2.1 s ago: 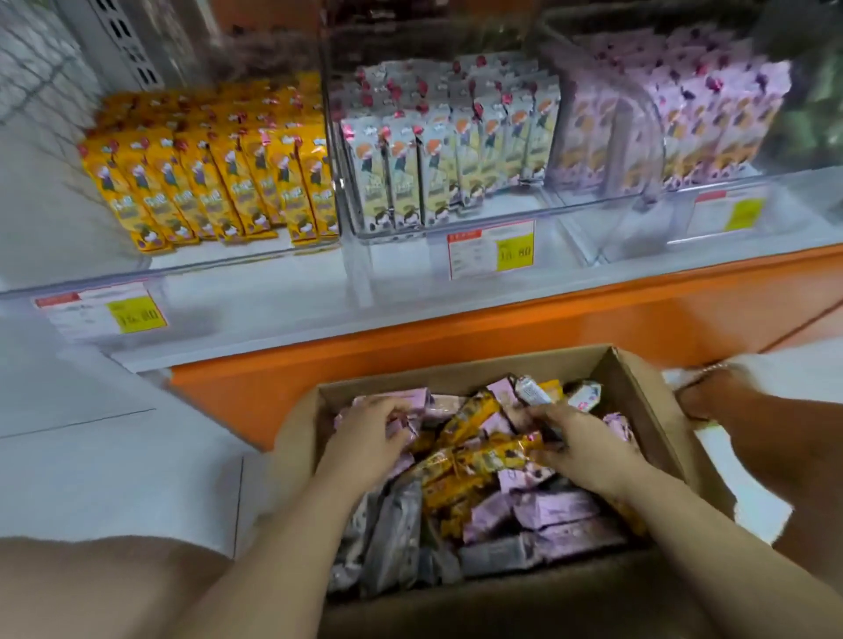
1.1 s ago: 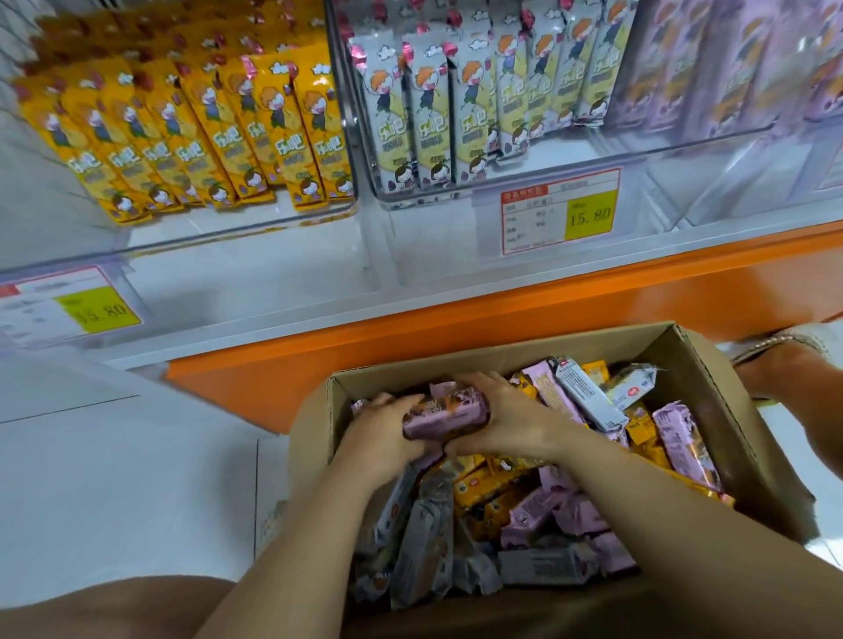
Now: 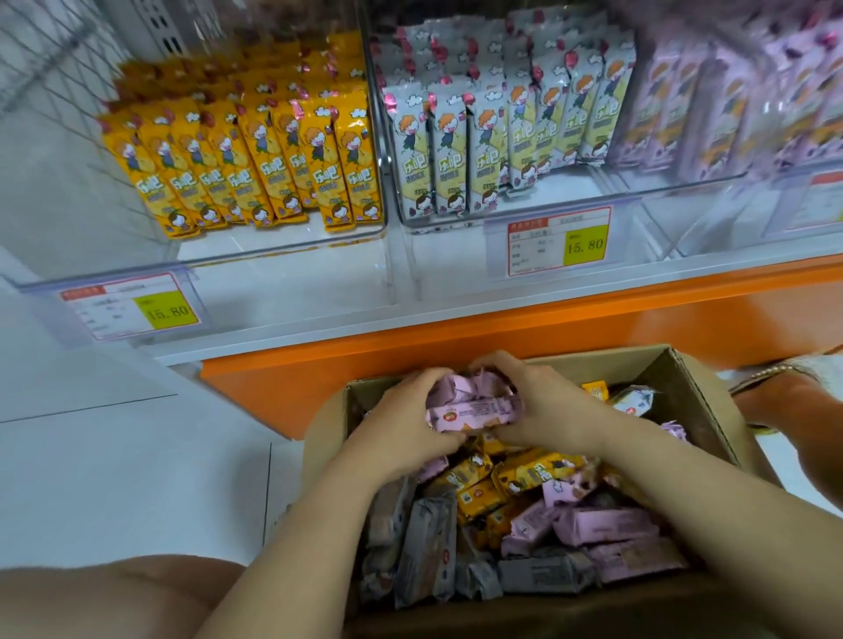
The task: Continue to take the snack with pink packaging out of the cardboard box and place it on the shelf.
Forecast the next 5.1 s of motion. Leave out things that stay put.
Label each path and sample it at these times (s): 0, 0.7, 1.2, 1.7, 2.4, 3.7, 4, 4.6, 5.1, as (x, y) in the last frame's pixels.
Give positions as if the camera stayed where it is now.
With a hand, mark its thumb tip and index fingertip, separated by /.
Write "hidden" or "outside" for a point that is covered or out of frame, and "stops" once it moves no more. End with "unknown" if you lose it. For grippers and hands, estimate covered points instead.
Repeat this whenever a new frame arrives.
pink snack packet: (470, 415) (837, 81) outside outside outside outside outside (738, 45) (760, 19)
pink snack packet: (454, 389) outside outside outside outside outside outside (811, 7) outside
pink snack packet: (491, 385) outside outside outside outside outside stops
left hand: (460, 437)/(461, 377) (839, 128)/outside outside outside outside outside outside/(783, 42) outside outside
right hand: (491, 434)/(468, 369) (773, 185)/outside outside outside outside outside outside outside outside

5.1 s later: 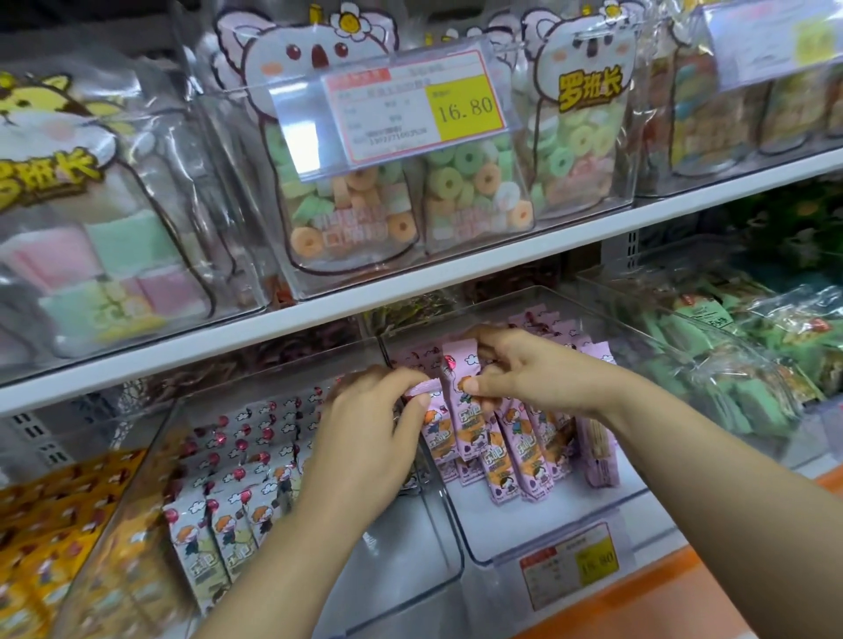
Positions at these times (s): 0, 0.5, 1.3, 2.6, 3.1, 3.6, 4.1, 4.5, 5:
pink snack packet: (436, 424) (434, 429) (449, 438) (465, 442) (464, 447) (470, 455) (480, 467) stops
pink snack packet: (466, 399) (472, 374) (510, 430) (503, 439) (496, 439) (508, 454) stops
pink snack packet: (598, 448) (598, 448) (598, 448) (598, 448) (599, 440) (601, 434) (559, 436) (520, 384) (466, 476)
left hand: (426, 388)/(434, 376) (423, 394)/(434, 378) (426, 403)/(443, 405) (450, 392)/(457, 383) (450, 384)/(464, 376) (465, 386)/(479, 379) (509, 400)/(513, 372) (532, 428)/(512, 379) (441, 424)/(444, 405)
right hand: (457, 383)/(440, 349) (465, 371)/(460, 342) (495, 425)/(483, 392) (497, 420)/(482, 391) (489, 423)/(510, 410) (588, 398)/(581, 364) (577, 410)/(552, 385) (495, 410)/(488, 353) (453, 463)/(435, 414)

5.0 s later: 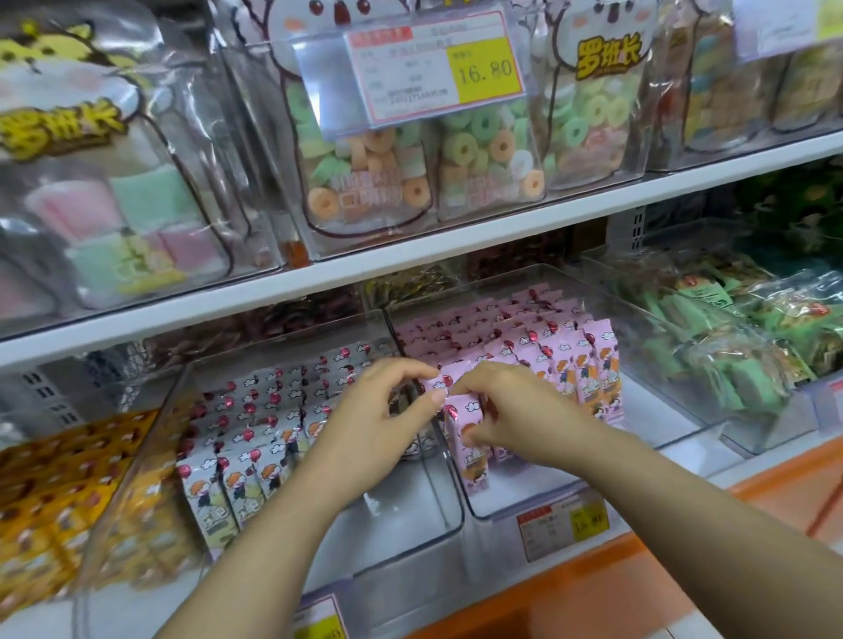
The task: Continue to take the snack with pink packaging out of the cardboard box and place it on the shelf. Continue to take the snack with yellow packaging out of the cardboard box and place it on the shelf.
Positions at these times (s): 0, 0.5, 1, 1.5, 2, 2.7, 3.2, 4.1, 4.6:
left hand: (445, 390)/(447, 372) (437, 391)/(448, 380) outside outside outside outside outside outside outside
right hand: (454, 429)/(438, 383) (452, 418)/(435, 373) outside outside outside outside outside outside outside

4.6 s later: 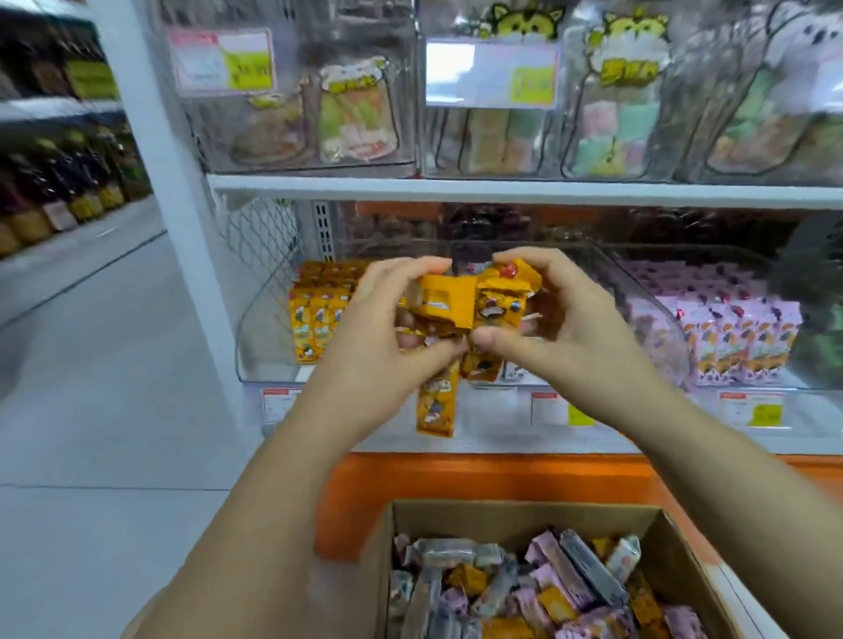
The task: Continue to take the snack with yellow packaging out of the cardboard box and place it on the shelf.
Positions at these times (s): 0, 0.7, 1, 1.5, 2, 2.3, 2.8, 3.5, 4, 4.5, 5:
yellow snack packet: (445, 300) (359, 302) (359, 325) (304, 343) (323, 342) (307, 283) (326, 275) (296, 301) (273, 302) (279, 314) (278, 318)
yellow snack packet: (491, 329) (407, 350) (414, 349) (401, 354) (372, 320) (368, 260) (353, 262) (326, 289) (298, 295) (300, 306) (302, 310)
yellow snack packet: (507, 281) (371, 315) (385, 330) (372, 328) (357, 325) (357, 325) (357, 325) (357, 325) (354, 352) (341, 315) (340, 290)
yellow snack packet: (439, 393) (356, 363) (362, 367) (322, 359) stops
left hand: (465, 335)/(457, 254) (378, 330)/(359, 286) (380, 340)/(371, 312) (319, 317)/(312, 294) (323, 301)/(321, 287) (281, 263)/(279, 256) (335, 283)/(323, 256) (309, 288)/(293, 247) (298, 286)/(285, 261) (297, 292)/(289, 272) (294, 297)/(289, 276)
right hand: (462, 326)/(482, 254) (382, 342)/(391, 314) (393, 344)/(388, 314) (380, 323)/(386, 319) (380, 288)/(391, 286) (395, 252)/(406, 256) (361, 281)/(355, 251) (347, 310)/(323, 276) (380, 352)/(372, 346) (359, 305)/(356, 304) (341, 282)/(347, 277)

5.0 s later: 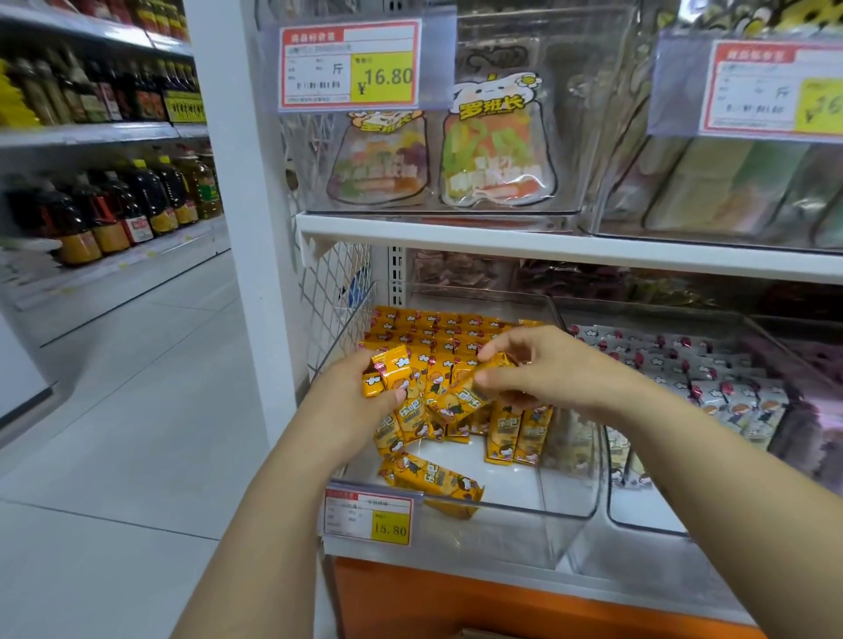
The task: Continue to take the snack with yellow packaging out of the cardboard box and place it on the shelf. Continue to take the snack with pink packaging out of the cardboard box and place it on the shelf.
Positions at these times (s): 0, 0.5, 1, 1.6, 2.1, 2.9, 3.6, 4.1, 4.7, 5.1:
yellow snack packet: (383, 411) (400, 398) (434, 411) (429, 415) (369, 404) (404, 411) stops
yellow snack packet: (406, 395) (424, 378) (455, 408) (455, 416) (428, 412) stops
yellow snack packet: (470, 390) (450, 356) (483, 407) (482, 420) (455, 413) stops
yellow snack packet: (432, 481) (432, 481) (432, 481) (432, 481) (423, 472) (484, 415) (491, 422) stops
left hand: (404, 385)/(401, 357) (416, 365)/(404, 341) (461, 395)/(452, 367) (420, 402)/(421, 349) (389, 405)/(386, 367) (406, 417)/(412, 347) (599, 582)/(614, 568) outside outside outside
right hand: (470, 376)/(473, 367) (469, 388)/(467, 331) (486, 386)/(480, 349) (475, 389)/(471, 364) (448, 491)/(463, 478) (463, 431)/(449, 377) outside outside outside outside

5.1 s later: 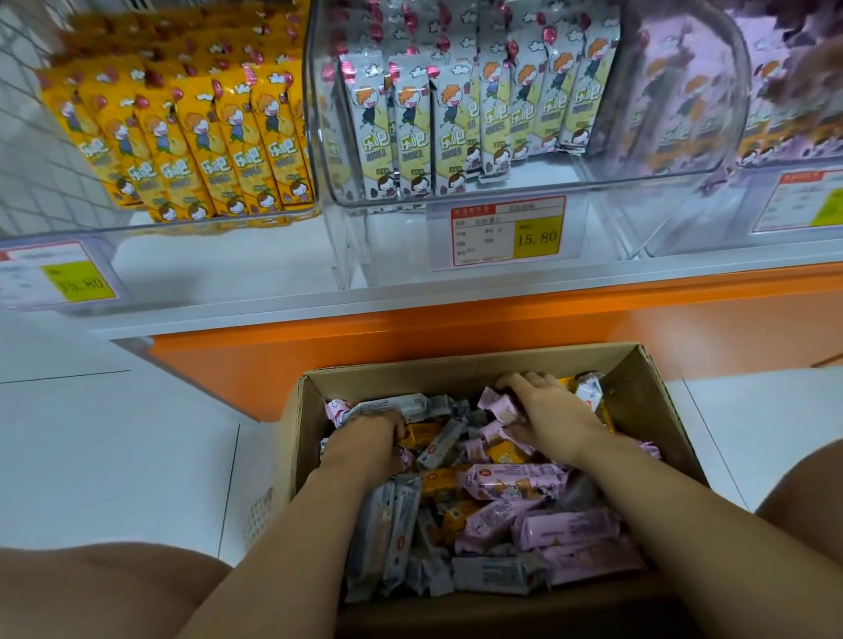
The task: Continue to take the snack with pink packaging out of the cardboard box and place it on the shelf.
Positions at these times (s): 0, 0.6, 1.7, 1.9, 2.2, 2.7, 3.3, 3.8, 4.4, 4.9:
bunch of pink snack packets: (501, 415) (491, 455) (498, 455) (499, 455) (518, 457) (524, 435) (601, 369) outside outside (834, 112)
left hand: (399, 448)/(400, 429) (399, 445)/(410, 426) (477, 447)/(475, 411) (476, 449)/(479, 414) (494, 460)/(489, 412) (500, 429)/(493, 408) (566, 355)/(537, 322) outside outside outside/(828, 26)
right hand: (501, 421)/(494, 373) (497, 456)/(482, 430) (489, 432)/(497, 382) (486, 429)/(494, 382) (507, 433)/(515, 386) (529, 421)/(525, 393) (614, 345)/(625, 311) unknown

